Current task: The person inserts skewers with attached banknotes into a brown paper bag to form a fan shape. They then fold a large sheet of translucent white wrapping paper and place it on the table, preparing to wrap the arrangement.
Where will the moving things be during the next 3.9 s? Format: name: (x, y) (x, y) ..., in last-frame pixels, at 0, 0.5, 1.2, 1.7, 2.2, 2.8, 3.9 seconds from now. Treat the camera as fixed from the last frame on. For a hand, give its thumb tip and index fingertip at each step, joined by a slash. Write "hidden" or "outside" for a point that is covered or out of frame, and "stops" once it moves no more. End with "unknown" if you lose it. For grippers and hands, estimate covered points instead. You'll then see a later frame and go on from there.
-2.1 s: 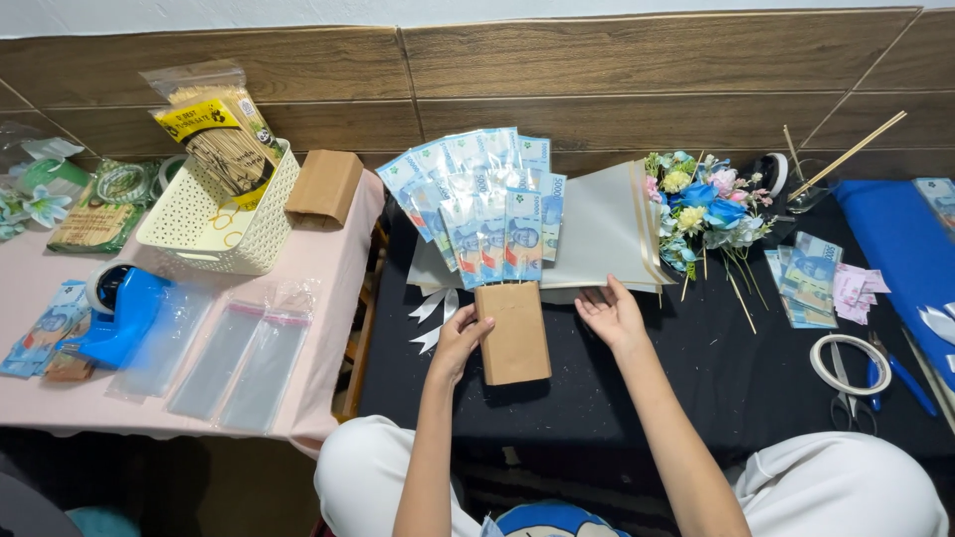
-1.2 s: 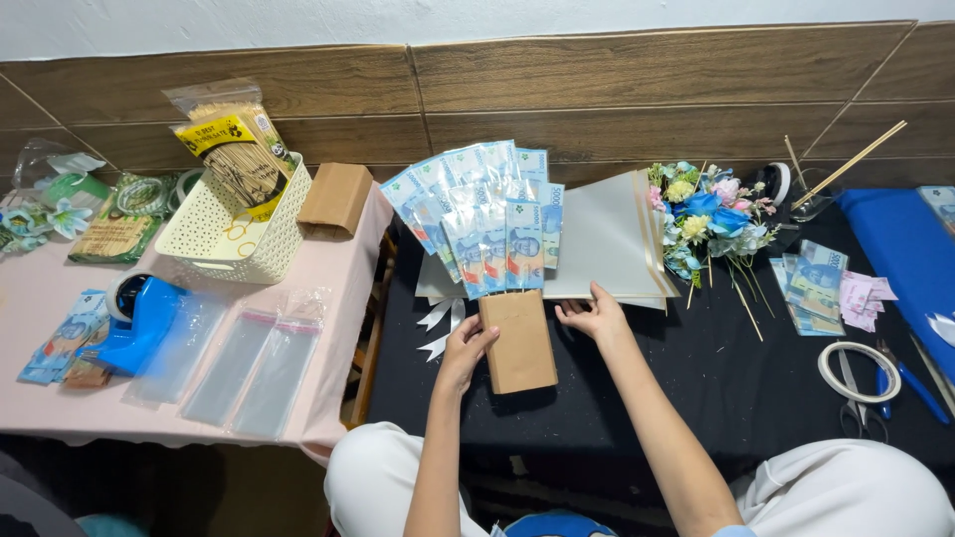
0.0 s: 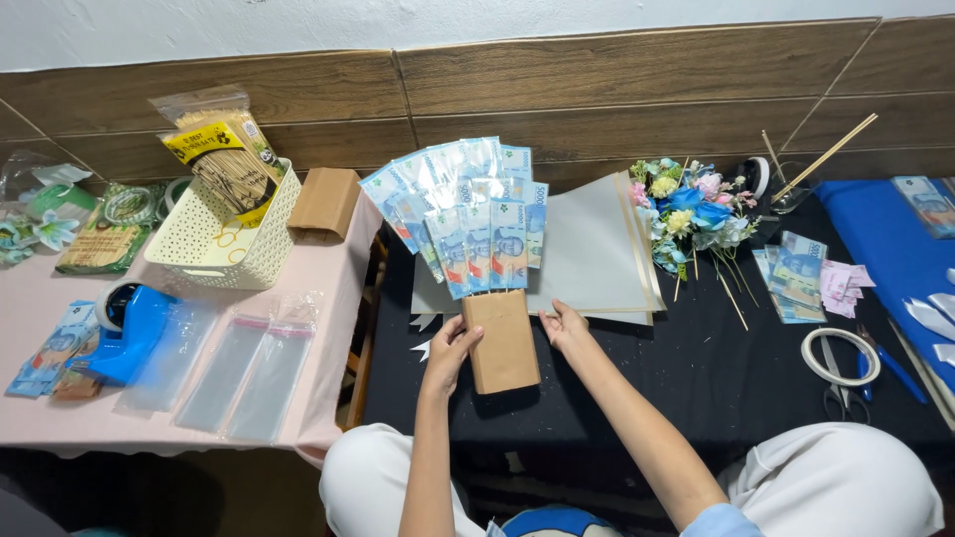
banknote fan bouquet with brown paper base: (480, 254) (481, 256) (478, 254) (477, 252) (481, 249) (503, 251) (593, 97)
translucent white gold-edged wrapping sheet: (567, 254) (568, 245) (564, 241) (563, 237) (563, 247) (562, 294) (540, 304)
stack of translucent white wrapping sheets: (619, 316) (622, 302) (620, 296) (622, 291) (622, 306) (635, 368) hidden
left hand: (486, 329)/(473, 314) (487, 329)/(474, 314) (485, 327)/(473, 312) (485, 327)/(472, 313) (487, 325)/(474, 309) (496, 321)/(486, 303) (555, 219)/(542, 191)
right hand: (555, 298)/(560, 306) (577, 282)/(567, 297) (586, 277)/(579, 290) (582, 267)/(576, 283) (571, 280)/(576, 295) (580, 336)/(581, 345) (574, 238)/(593, 210)

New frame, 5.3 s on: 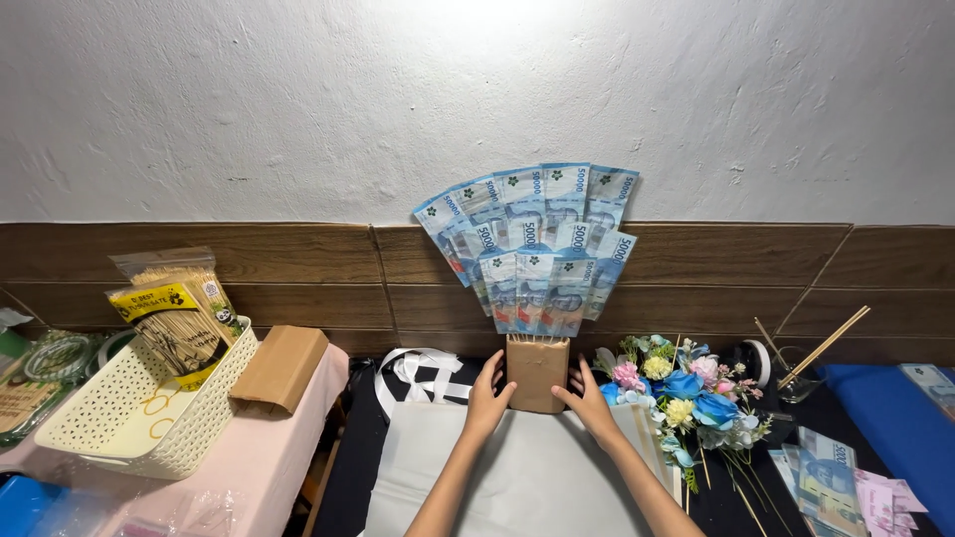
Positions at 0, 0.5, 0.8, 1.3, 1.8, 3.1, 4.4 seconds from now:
banknote fan bouquet with brown paper base: (534, 279) (556, 341) stops
translucent white gold-edged wrapping sheet: (522, 485) (522, 485) (536, 479) (520, 456) (523, 484) (539, 503) (550, 512)
left hand: (514, 385)/(502, 351) (461, 530)/(461, 484) outside outside outside outside outside
right hand: (552, 388)/(582, 356) (653, 523)/(651, 481) outside outside outside outside outside

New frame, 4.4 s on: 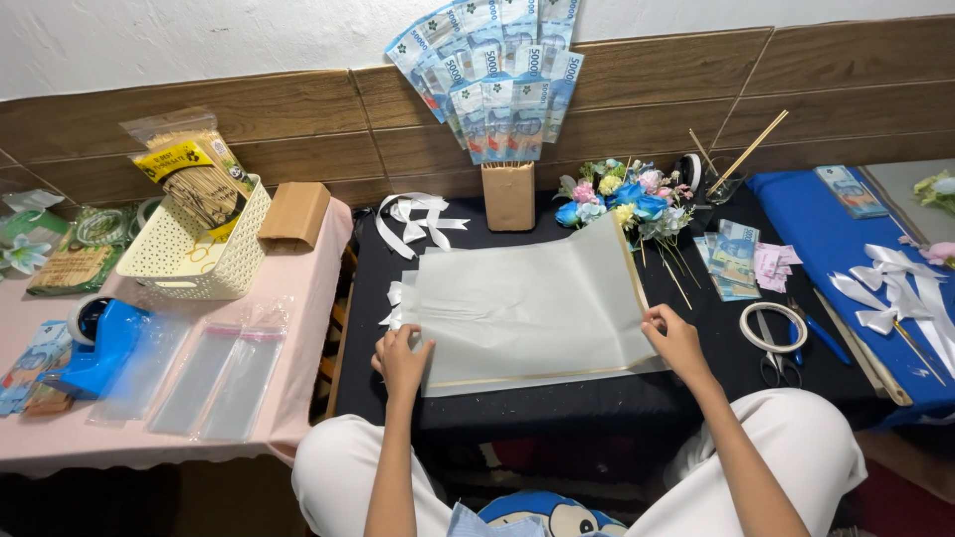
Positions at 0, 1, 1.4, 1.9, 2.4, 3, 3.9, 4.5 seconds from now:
translucent white gold-edged wrapping sheet: (530, 313) (541, 317) (542, 307) (556, 307) (580, 298) (596, 297) stops
left hand: (432, 344)/(421, 334) (450, 359)/(460, 335) (452, 347)/(445, 326) (463, 345)/(446, 320) (487, 363)/(482, 340) (512, 385)/(516, 368) (534, 401)/(535, 360) (531, 393)/(540, 366)
right hand: (642, 327)/(645, 322) (618, 337)/(652, 320) (616, 348)/(636, 348) (636, 330)/(636, 317) (667, 290)/(663, 285) (647, 347)/(661, 321) (669, 355)/(654, 333) (584, 386)/(591, 353)

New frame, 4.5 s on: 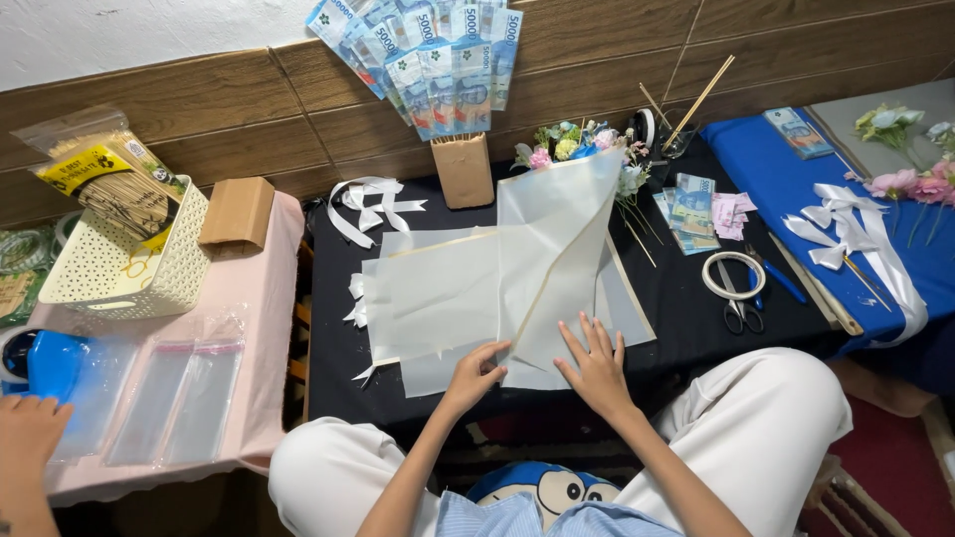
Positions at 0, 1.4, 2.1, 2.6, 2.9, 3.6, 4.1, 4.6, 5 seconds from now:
left hand: (503, 370)/(509, 342) (485, 353)/(492, 325) (506, 359)/(509, 332) (514, 368)/(512, 338) (505, 356)/(510, 339) (503, 359)/(510, 330) (521, 351)/(524, 320) (524, 347)/(518, 318) (519, 349)/(512, 319)
right hand: (555, 357)/(560, 323) (565, 323)/(563, 288) (562, 337)/(567, 296) (557, 332)/(563, 291) (564, 326)/(571, 295) (562, 288)/(566, 276) (582, 274)/(587, 261) (584, 307)/(604, 275) (588, 320)/(598, 279)

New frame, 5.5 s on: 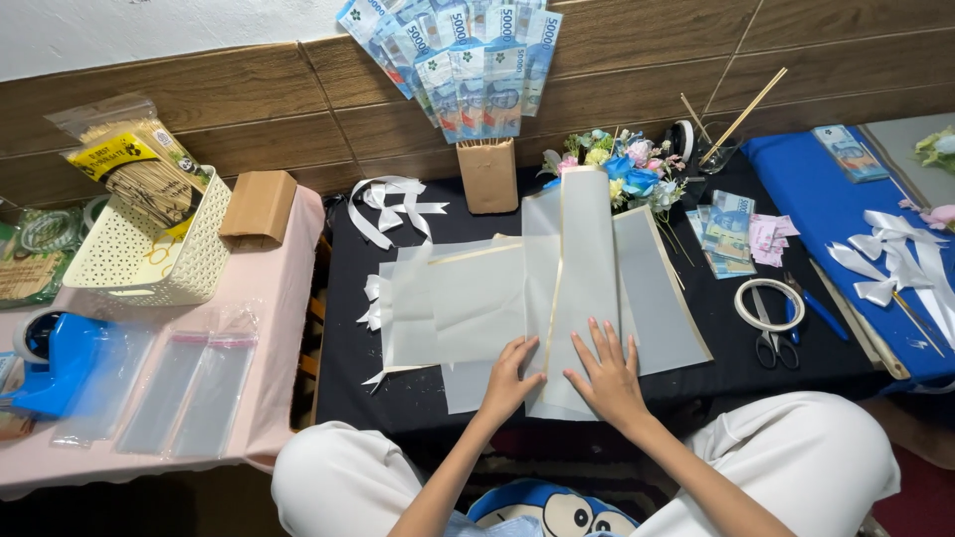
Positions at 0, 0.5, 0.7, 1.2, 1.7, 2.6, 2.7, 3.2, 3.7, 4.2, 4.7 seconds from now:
translucent white gold-edged wrapping sheet: (576, 292) (575, 293) (576, 294) (576, 299) (530, 315) (534, 321) (534, 320) (533, 325) (537, 328) (534, 326) (527, 325)
left hand: (545, 376)/(538, 337) (550, 374)/(535, 335) (549, 375)/(536, 334) (534, 388)/(549, 345) (509, 399)/(489, 357) (503, 392)/(490, 364) (501, 391)/(495, 368) (495, 381)/(493, 354) (504, 380)/(496, 354) (488, 383)/(496, 353) (502, 399)/(493, 349)
right hand: (565, 370)/(572, 335) (569, 373)/(581, 336) (572, 368)/(583, 331) (605, 314)/(618, 296) (566, 327)/(584, 295) (511, 381)/(510, 350) (510, 382)/(507, 353) (506, 384)/(509, 353) (503, 375)/(515, 344) (501, 376)/(515, 344) (506, 382)/(521, 347)

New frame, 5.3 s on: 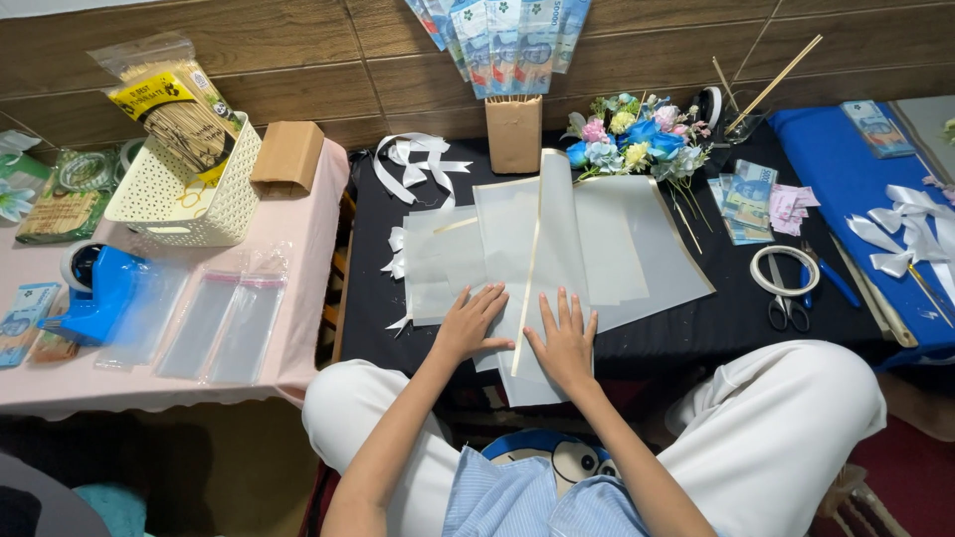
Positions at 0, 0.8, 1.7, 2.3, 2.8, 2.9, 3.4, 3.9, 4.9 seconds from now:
left hand: (517, 348)/(506, 294) (503, 336)/(509, 294) (512, 355)/(510, 294) (506, 351)/(517, 296) (504, 350)/(518, 296) (504, 350)/(518, 296) (517, 340)/(519, 292) (514, 347)/(523, 304) (514, 350)/(525, 303)
right hand: (524, 327)/(541, 295) (524, 324)/(542, 294) (523, 323)/(545, 295) (516, 324)/(541, 296) (516, 325)/(541, 296) (516, 325)/(542, 297) (517, 325)/(543, 296) (528, 328)/(544, 299) (555, 308)/(566, 281)

